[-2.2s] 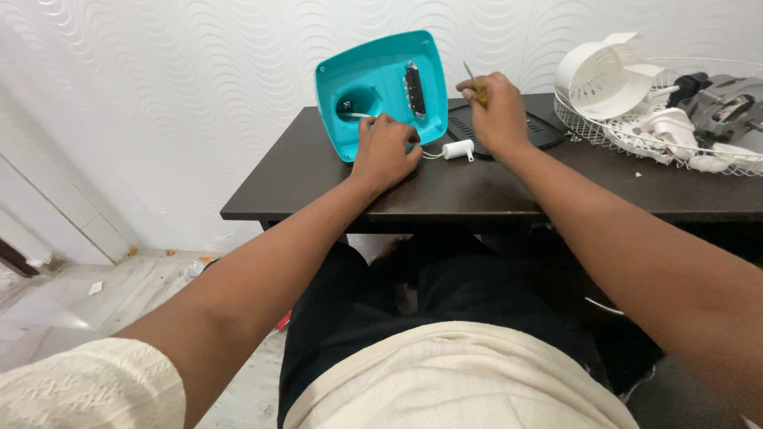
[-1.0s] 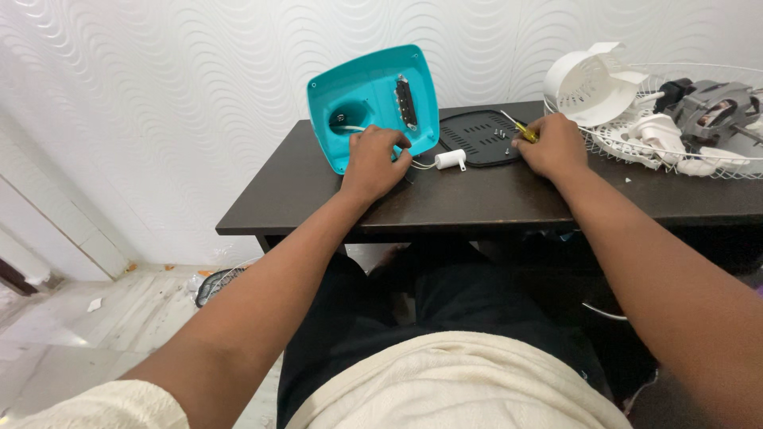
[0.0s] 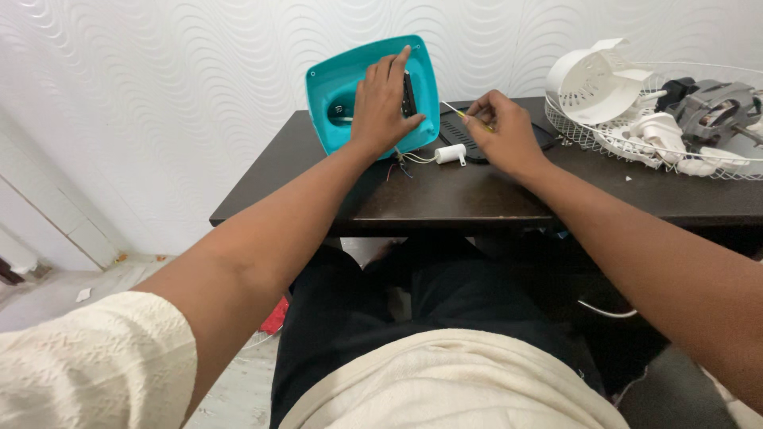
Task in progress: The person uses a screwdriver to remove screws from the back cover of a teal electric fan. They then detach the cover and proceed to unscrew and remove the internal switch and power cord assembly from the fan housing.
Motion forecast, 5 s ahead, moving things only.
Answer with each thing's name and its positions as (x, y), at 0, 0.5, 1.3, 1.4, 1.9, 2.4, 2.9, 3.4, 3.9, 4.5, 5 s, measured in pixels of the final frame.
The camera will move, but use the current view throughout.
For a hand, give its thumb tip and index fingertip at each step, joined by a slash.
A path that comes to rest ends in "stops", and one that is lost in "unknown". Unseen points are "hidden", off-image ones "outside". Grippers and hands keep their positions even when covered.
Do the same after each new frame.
yellow-handled screwdriver: (466, 118) (436, 85) (427, 73) (426, 73) (425, 69) (414, 68) stops
left hand: (420, 119)/(407, 47) (414, 113)/(396, 56) (409, 100)/(387, 45) (409, 101)/(387, 45) (409, 102)/(389, 48) (408, 106)/(393, 58) (405, 106)/(387, 67) stops
right hand: (468, 118)/(475, 116) (433, 85)/(433, 81) (421, 69)/(424, 68) (422, 69)/(425, 68) (419, 68)/(421, 66) (410, 71)/(420, 69) (425, 71)/(410, 67) (409, 72)/(416, 66) (410, 74)/(418, 70) (412, 80)/(412, 68) (416, 73)/(413, 64)

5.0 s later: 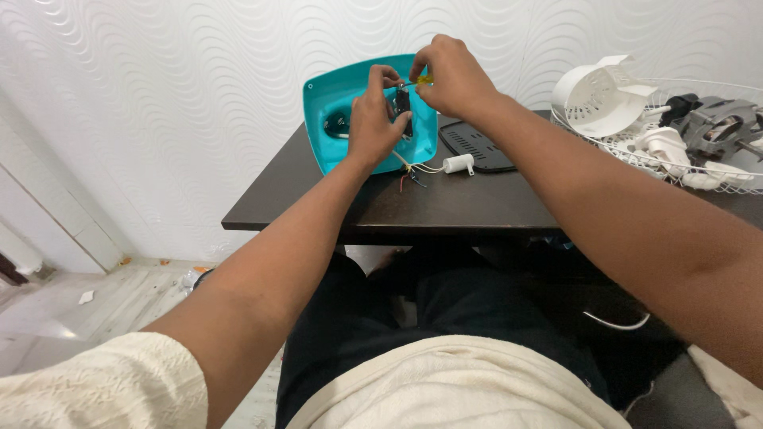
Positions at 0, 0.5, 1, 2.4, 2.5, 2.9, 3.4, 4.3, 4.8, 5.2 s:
yellow-handled screwdriver: (418, 81) (423, 84) (423, 83) (419, 83) (424, 83) (429, 65) (412, 73) (563, 132) (556, 138) (554, 138)
small metal screw: hidden hidden hidden hidden hidden (403, 89) (401, 88) (529, 139) hidden hidden
left hand: (411, 117)/(393, 77) (408, 118)/(390, 80) (407, 117)/(388, 79) (408, 114)/(390, 77) (408, 114)/(390, 77) (409, 113)/(389, 74) (409, 112)/(389, 72) (411, 119)/(398, 83) (408, 121)/(393, 83) (391, 102)/(377, 89)
right hand: (422, 87)/(418, 77) (415, 89)/(424, 77) (420, 83)/(428, 82) (419, 88)/(418, 80) (421, 92)/(421, 74) (413, 94)/(424, 86) (402, 89)/(411, 84) (544, 138)/(545, 136) (540, 155)/(544, 154) (540, 150)/(548, 148)

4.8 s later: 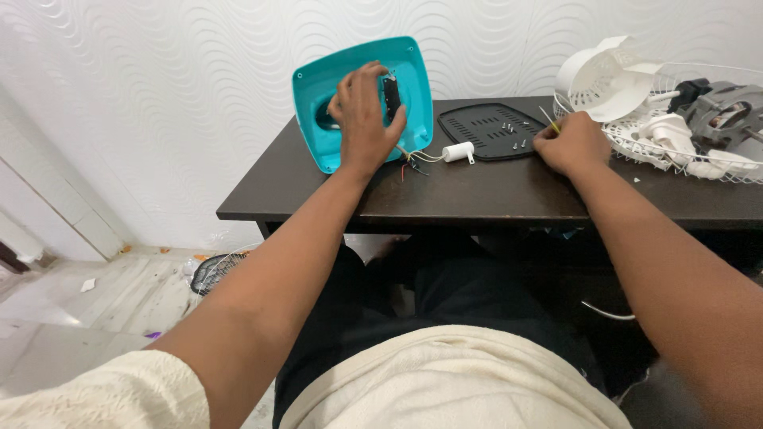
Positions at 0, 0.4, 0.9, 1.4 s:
yellow-handled screwdriver: (554, 125) (552, 126) (490, 116) (421, 110)
black switch assembly: (391, 98) (392, 99) (392, 99) (405, 110)
left hand: (401, 111)/(385, 72) (383, 93)/(369, 78) (383, 107)/(372, 83) (390, 101)/(376, 85)
right hand: (538, 144)/(542, 143) (538, 138)/(546, 136) (472, 119)/(479, 117) (391, 115)/(408, 109)

